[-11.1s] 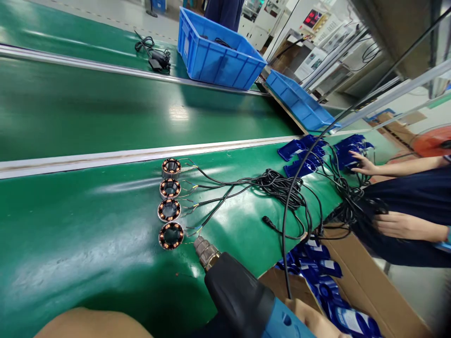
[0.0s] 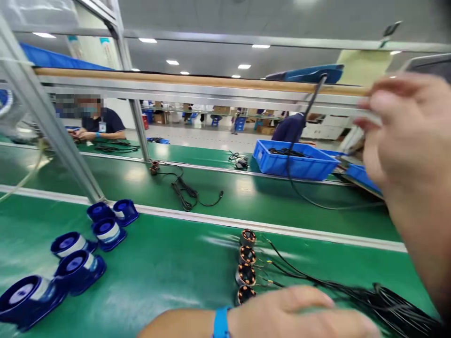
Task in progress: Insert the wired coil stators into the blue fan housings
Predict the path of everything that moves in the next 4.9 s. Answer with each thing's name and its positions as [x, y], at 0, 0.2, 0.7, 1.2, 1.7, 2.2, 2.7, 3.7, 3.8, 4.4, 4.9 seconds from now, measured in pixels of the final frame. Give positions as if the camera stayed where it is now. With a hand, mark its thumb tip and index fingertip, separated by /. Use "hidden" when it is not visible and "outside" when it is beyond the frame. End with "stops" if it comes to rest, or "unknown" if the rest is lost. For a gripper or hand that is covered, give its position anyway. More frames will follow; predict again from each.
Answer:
copper coil stator: [248, 238] [248, 238] [260, 233] [302, 212] [279, 221] [266, 227] [286, 230] stops
blue fan housing: [125, 212] [125, 212] [181, 220] [220, 225] [262, 235] [260, 233] [281, 235] stops
pair of coil stators with black cables: [182, 190] [182, 190] [182, 190] [182, 190] [182, 190] [182, 190] [182, 190] [228, 181] [228, 175] [260, 163] [267, 182]
left hand: outside/[368, 334] [199, 217]/[204, 205] unknown
right hand: [367, 104]/[361, 97] [298, 224]/[293, 213] [258, 250]/[254, 227] [284, 226]/[282, 219] [271, 232]/[267, 223] [259, 239]/[262, 226] [277, 238]/[279, 226] [274, 181]/[266, 171] [279, 180]/[272, 169] [308, 171]/[305, 156] [308, 187]/[305, 176]

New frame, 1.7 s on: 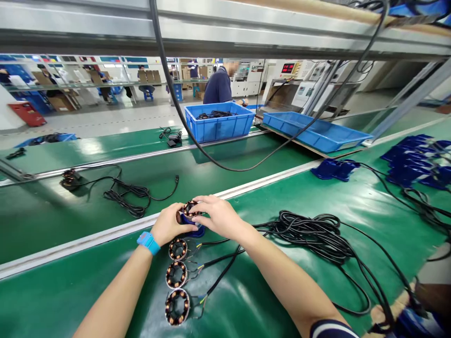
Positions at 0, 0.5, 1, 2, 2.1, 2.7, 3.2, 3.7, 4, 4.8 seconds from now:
copper coil stator: [190, 208] [186, 216] [208, 208] [213, 206] stops
blue fan housing: [190, 223] [188, 222] [208, 213] [213, 210] stops
pair of coil stators with black cables: [123, 193] [123, 193] [123, 193] [157, 170] [154, 163] [180, 139] [195, 157] [154, 203] [135, 249] [152, 234]
left hand: [198, 228]/[189, 214] [184, 229]/[187, 211] [128, 207]/[132, 190] [145, 164]/[135, 153] [107, 155]/[120, 159] [119, 153]/[126, 154] [146, 190]/[141, 179] [78, 267]/[88, 242] [24, 329]/[36, 268] outside
right hand: [192, 219]/[188, 211] [186, 229]/[188, 212] [205, 217]/[205, 204] [180, 162]/[172, 151] [184, 159]/[176, 147] [212, 138]/[204, 121] [223, 153]/[219, 142] [178, 186]/[171, 180] [172, 232]/[152, 217] [157, 203]/[162, 201]

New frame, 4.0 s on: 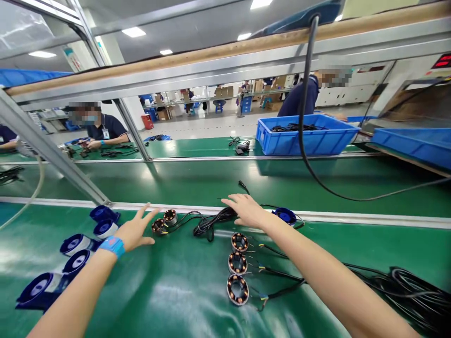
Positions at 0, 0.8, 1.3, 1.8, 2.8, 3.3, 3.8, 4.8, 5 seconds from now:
copper coil stator: [240, 242] [240, 242] [240, 242] [240, 242] [240, 242] [240, 242] [240, 240] [245, 252] [247, 255]
blue fan housing: [79, 263] [79, 263] [79, 263] [79, 263] [79, 263] [125, 268] [169, 272] [243, 257] [244, 261]
pair of coil stators with black cables: [208, 223] [215, 220] [196, 223] [197, 224] [202, 225] [211, 218] stops
left hand: [151, 237]/[159, 208] [100, 253]/[90, 245] [158, 233]/[160, 228] [157, 238]/[158, 238] [155, 237]/[158, 237] unknown
right hand: [238, 224]/[224, 205] [225, 197]/[229, 196] [165, 211]/[164, 212] [160, 221]/[159, 221] [155, 225]/[155, 224] [180, 210]/[175, 206] [244, 253]/[238, 246] [253, 283]/[244, 251] [243, 269]/[242, 247]

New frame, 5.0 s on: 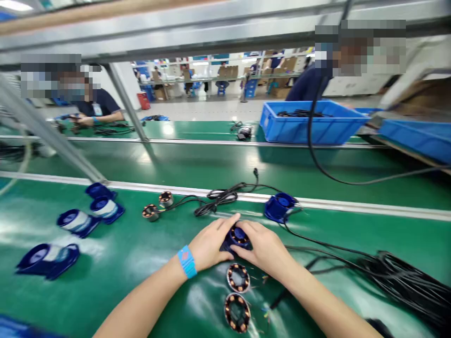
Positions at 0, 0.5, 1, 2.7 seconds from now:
copper coil stator: [240, 235] [242, 221] stops
copper coil stator: [238, 278] [238, 278] [231, 255] [242, 260]
blue fan housing: [237, 240] [241, 227] stops
blue fan housing: [106, 209] [102, 211] [176, 254] [241, 267]
left hand: [232, 260]/[238, 214] [115, 207]/[109, 198] [183, 269]/[178, 240] unknown
right hand: [236, 247]/[235, 227] [241, 237]/[241, 216] [232, 274]/[229, 261] outside/[229, 315]

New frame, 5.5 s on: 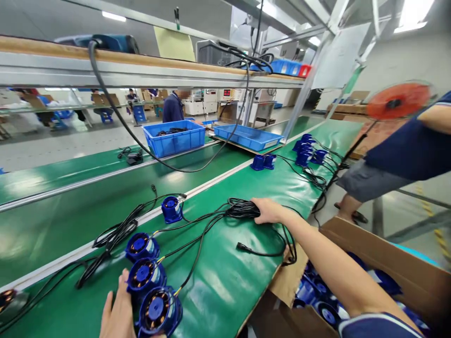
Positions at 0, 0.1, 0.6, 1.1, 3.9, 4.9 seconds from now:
copper coil stator: [171, 205] [171, 205] [202, 184] hidden hidden hidden
copper coil stator: [139, 244] [139, 241] [185, 200] hidden hidden hidden
copper coil stator: hidden [146, 264] [190, 219] hidden hidden hidden
copper coil stator: hidden [159, 298] [198, 240] hidden hidden hidden
blue fan housing: [172, 209] [172, 209] [203, 189] hidden hidden hidden
blue fan housing: [142, 248] [142, 244] [186, 203] hidden hidden hidden
blue fan housing: hidden [150, 269] [192, 224] hidden hidden hidden
blue fan housing: hidden [162, 302] [200, 244] hidden hidden hidden
large black cable bundle: [247, 209] [249, 210] [297, 189] hidden [296, 192] [296, 192]
pair of coil stators with black cables: [106, 244] [106, 244] [106, 244] [106, 244] [210, 240] [221, 235]
right hand: [256, 220]/[249, 202] [262, 220]/[256, 207] [303, 201]/[306, 187] unknown

